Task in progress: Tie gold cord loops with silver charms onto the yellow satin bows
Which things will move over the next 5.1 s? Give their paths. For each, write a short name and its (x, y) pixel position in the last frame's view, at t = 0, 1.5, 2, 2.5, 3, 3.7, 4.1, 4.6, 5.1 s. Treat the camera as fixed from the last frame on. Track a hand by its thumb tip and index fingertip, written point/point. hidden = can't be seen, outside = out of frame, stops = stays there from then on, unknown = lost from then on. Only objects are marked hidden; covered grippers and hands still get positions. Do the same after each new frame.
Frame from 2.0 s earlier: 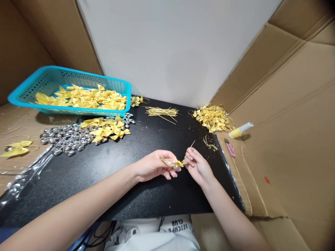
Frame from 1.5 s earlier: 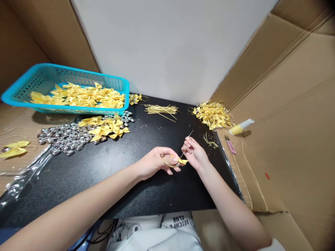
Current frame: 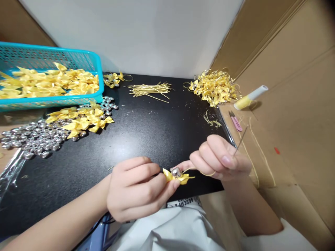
yellow satin bow with silver charm: (176, 176) (179, 171) (181, 169) (182, 166) (162, 131) (170, 150) (173, 154) (162, 135) (162, 135)
gold cord piece: hidden (169, 188) (169, 191) (170, 185) (153, 128) (155, 146) (158, 154) (154, 130) (150, 135)
sewing needle with thread: (241, 141) (234, 147) (221, 141) (215, 115) (201, 131) (180, 126) (170, 123) (170, 139) (171, 138)
left hand: (168, 188)/(171, 199) (170, 175)/(174, 179) (176, 171)/(176, 177) (174, 173)/(172, 176) (160, 132)/(156, 136) (168, 151)/(161, 149) (171, 156)/(164, 156) (162, 135)/(154, 138) (163, 135)/(153, 140)
right hand: (227, 161)/(230, 167) (216, 166)/(217, 168) (208, 156)/(210, 159) (208, 121)/(211, 126) (192, 142)/(192, 146) (176, 157)/(180, 161) (167, 129)/(173, 133) (174, 142)/(173, 143) (175, 142)/(174, 146)

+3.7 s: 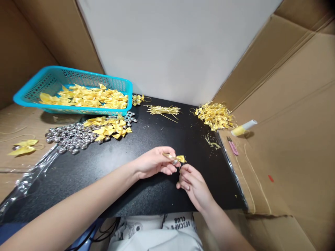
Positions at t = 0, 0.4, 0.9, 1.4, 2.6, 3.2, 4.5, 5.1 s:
yellow satin bow with silver charm: (180, 160) (182, 163) (175, 147) stops
gold cord piece: (169, 155) (170, 162) (169, 143) (165, 146) (165, 145) (165, 149) (164, 145) (164, 143)
sewing needle with thread: (188, 142) (179, 139) (179, 151) (180, 151) (178, 155) stops
left hand: (179, 160)/(172, 159) (181, 165)/(174, 165) (175, 147)/(167, 149) (176, 147)/(166, 150) (175, 148)/(167, 150) (175, 149)/(168, 152) (174, 149)/(170, 147) (173, 148)/(169, 147)
right hand: (183, 168)/(185, 173) (177, 143)/(181, 148) (183, 154)/(181, 155) (183, 155)/(182, 158) (184, 155)/(182, 161) (184, 155)/(183, 160) (184, 154)/(181, 156) (185, 156)/(181, 158)

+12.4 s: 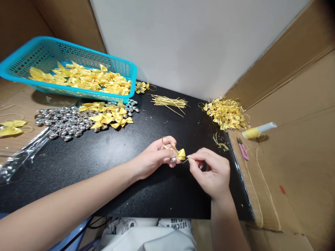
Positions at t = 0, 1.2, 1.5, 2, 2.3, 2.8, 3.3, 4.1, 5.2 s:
yellow satin bow with silver charm: (180, 155) (182, 156) (181, 153) (179, 151) (179, 151) (180, 154) (172, 139) (174, 139) (172, 142)
gold cord piece: (167, 141) (168, 146) (168, 143) (167, 141) (167, 141) (168, 143) (159, 127) (167, 127) (178, 140)
sewing needle with thread: (186, 158) hidden hidden (186, 156) (185, 156) (191, 151) (195, 146) (205, 138) (219, 138)
left hand: (181, 154)/(174, 147) (185, 157)/(175, 151) (184, 154)/(173, 149) (182, 151)/(171, 146) (181, 151)/(171, 146) (182, 154)/(173, 148) (172, 138)/(163, 135) (173, 137)/(171, 137) (171, 144)/(172, 146)
right hand: (192, 159)/(189, 163) (188, 159)/(185, 165) (186, 158)/(184, 163) (190, 158)/(188, 162) (190, 159)/(188, 163) (189, 159)/(187, 164) (199, 149)/(199, 153) (203, 139)/(205, 146) (217, 142)/(217, 143)

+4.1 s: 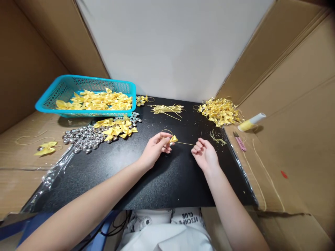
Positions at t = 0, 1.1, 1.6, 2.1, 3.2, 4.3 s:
yellow satin bow with silver charm: (173, 140) (172, 143) (175, 147) (175, 145) (182, 152) (182, 157)
gold cord piece: (166, 130) (178, 141) (176, 138) (176, 138) (176, 140) (178, 142)
sewing needle with thread: (201, 136) (212, 134) hidden hidden hidden hidden
left hand: (172, 138)/(171, 138) (172, 145)/(173, 147) (178, 149)/(176, 151) (177, 146)/(177, 147) (183, 159)/(184, 151) (178, 163)/(178, 166)
right hand: (199, 137)/(203, 143) (211, 137)/(211, 139) (182, 145)/(184, 136) (184, 145)/(183, 151) (188, 142)/(200, 153) (192, 149)/(210, 164)

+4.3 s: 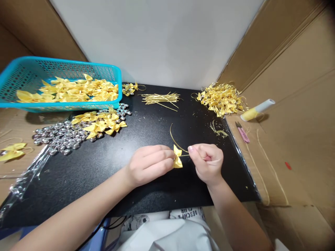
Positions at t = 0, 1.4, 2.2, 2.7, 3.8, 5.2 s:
yellow satin bow with silver charm: (177, 157) (188, 164) (180, 156) (177, 159) (172, 163) (169, 159)
left hand: (174, 164)/(173, 168) (180, 162)/(183, 157) (183, 155)/(184, 158) (184, 159)/(178, 156) (165, 166)/(170, 165) (162, 142)/(162, 143)
right hand: (189, 147)/(211, 163) (189, 146)/(204, 160) (187, 147)/(203, 164) (186, 143)/(207, 157) (166, 121)/(164, 123) (173, 135)/(176, 136)

